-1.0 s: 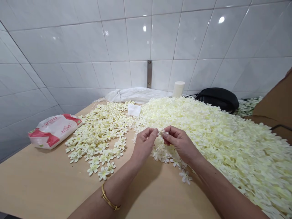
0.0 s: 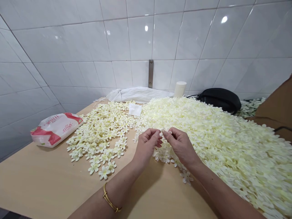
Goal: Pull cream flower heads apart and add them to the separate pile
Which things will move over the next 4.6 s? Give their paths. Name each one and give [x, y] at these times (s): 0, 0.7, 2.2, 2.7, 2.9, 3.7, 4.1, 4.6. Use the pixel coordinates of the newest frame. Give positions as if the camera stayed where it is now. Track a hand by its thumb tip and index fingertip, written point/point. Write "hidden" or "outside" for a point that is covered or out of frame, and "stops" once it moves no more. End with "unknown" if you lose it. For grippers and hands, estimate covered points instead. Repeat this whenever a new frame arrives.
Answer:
cream flower head (layered petals): [162, 134] [160, 138] [162, 131] [163, 133] [162, 133] [162, 136] [138, 166] [138, 165]
left hand: [162, 131]/[163, 135] [160, 133]/[155, 135] [159, 133]/[153, 134] [162, 137]/[159, 135] [163, 136]/[159, 135] [162, 137]/[159, 135] [138, 147]/[136, 148] [138, 167]/[141, 168]
right hand: [162, 130]/[171, 141] [159, 138]/[166, 143] [168, 127]/[169, 135] [167, 128]/[166, 130] [160, 135]/[161, 139] [160, 135]/[163, 139] [163, 131]/[169, 142] [171, 125]/[185, 139]

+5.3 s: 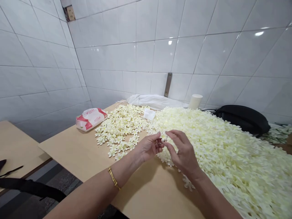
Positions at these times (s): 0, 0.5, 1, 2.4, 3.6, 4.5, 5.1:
left hand: [162, 132]/[161, 137] [166, 141]/[166, 139] [163, 143]/[160, 144] [164, 139]/[161, 138] [165, 138]/[164, 144] [166, 142]/[163, 143] [164, 143]/[158, 141]
right hand: [168, 141]/[164, 134] [165, 140]/[165, 147] [163, 144]/[163, 148] [168, 144]/[161, 141] [166, 143]/[163, 142] [166, 137]/[166, 148] [165, 142]/[162, 137]

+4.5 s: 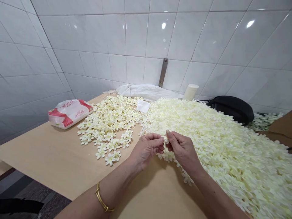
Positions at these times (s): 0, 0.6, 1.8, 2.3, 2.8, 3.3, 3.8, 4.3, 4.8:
cream flower head (layered petals): [165, 140] [161, 136] [160, 137] [160, 136] [161, 140] [162, 138] [161, 141] [167, 138] [159, 141]
left hand: [166, 139]/[162, 140] [164, 140]/[156, 137] [162, 135]/[157, 137] [161, 135]/[158, 134] [162, 135]/[158, 137] [164, 137]/[160, 137] [161, 138]/[160, 141] [148, 140]/[147, 143] [161, 142]/[160, 140]
right hand: [166, 133]/[165, 145] [165, 138]/[161, 132] [163, 139]/[160, 139] [165, 138]/[160, 140] [165, 138]/[162, 143] [165, 137]/[161, 141] [164, 137]/[162, 148] [168, 135]/[166, 142] [162, 139]/[161, 149]

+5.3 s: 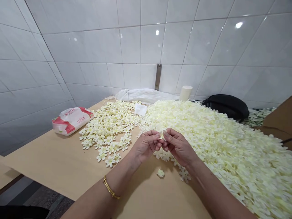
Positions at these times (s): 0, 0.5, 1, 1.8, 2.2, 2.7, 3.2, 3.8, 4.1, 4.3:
cream flower head (layered petals): [162, 135] [159, 136] [158, 137] [154, 142] [156, 140] [159, 138] [158, 137] [156, 139] [159, 134] [160, 134]
left hand: [163, 136]/[159, 136] [159, 130]/[156, 140] [160, 134]/[156, 134] [153, 148]/[154, 142] [156, 138]/[152, 138] [161, 136]/[156, 138] [160, 137]/[154, 140] [160, 135]/[156, 137] stops
right hand: [163, 132]/[166, 140] [159, 134]/[163, 144] [158, 134]/[166, 146] [157, 145]/[161, 151] [158, 138]/[159, 145] [159, 135]/[164, 145] [159, 135]/[163, 143] [159, 139]/[155, 141] [164, 130]/[163, 137] [159, 134]/[162, 142]

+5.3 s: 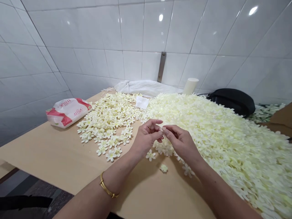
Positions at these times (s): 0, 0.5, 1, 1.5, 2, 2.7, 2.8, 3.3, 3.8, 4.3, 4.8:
cream flower head (layered petals): [162, 129] hidden hidden hidden [154, 133] [166, 130] [167, 131] [167, 132] [166, 129] [168, 131] [169, 134]
left hand: [166, 132]/[165, 123] [150, 122]/[149, 122] [153, 123]/[152, 125] [154, 124]/[152, 126] [157, 125]/[155, 128] [168, 133]/[162, 136] [169, 133]/[165, 137] [169, 129]/[165, 136] [167, 129]/[163, 135] [169, 133]/[168, 135] [170, 137]/[169, 140]
right hand: [164, 129]/[162, 131] [153, 151]/[149, 151] [153, 153]/[153, 152] [159, 153]/[154, 154] [159, 139]/[157, 140] [166, 131]/[165, 134] [167, 130]/[168, 138] [166, 128]/[172, 140] [166, 129]/[170, 137] [168, 130]/[175, 139] [170, 129]/[176, 140]

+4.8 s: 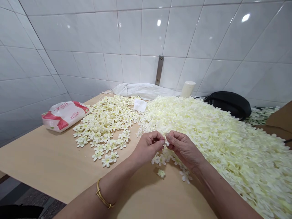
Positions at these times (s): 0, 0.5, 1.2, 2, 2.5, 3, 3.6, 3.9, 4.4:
cream flower head (layered petals): [166, 139] [167, 141] [168, 133] [165, 136] [169, 131] [166, 135] [168, 139] [168, 144] [171, 137]
left hand: [167, 142]/[165, 145] [170, 141]/[165, 144] [162, 130]/[158, 135] [169, 141]/[166, 134] [163, 135]/[160, 136] [166, 137]/[164, 136] [169, 138]/[165, 138] [170, 140]/[166, 138] [165, 135]/[161, 134]
right hand: [167, 134]/[173, 145] [168, 132]/[174, 145] [171, 128]/[176, 143] [166, 133]/[172, 143] [177, 125]/[180, 131] [165, 134]/[167, 142] [168, 131]/[177, 144] [164, 133]/[172, 148] [169, 129]/[178, 143]

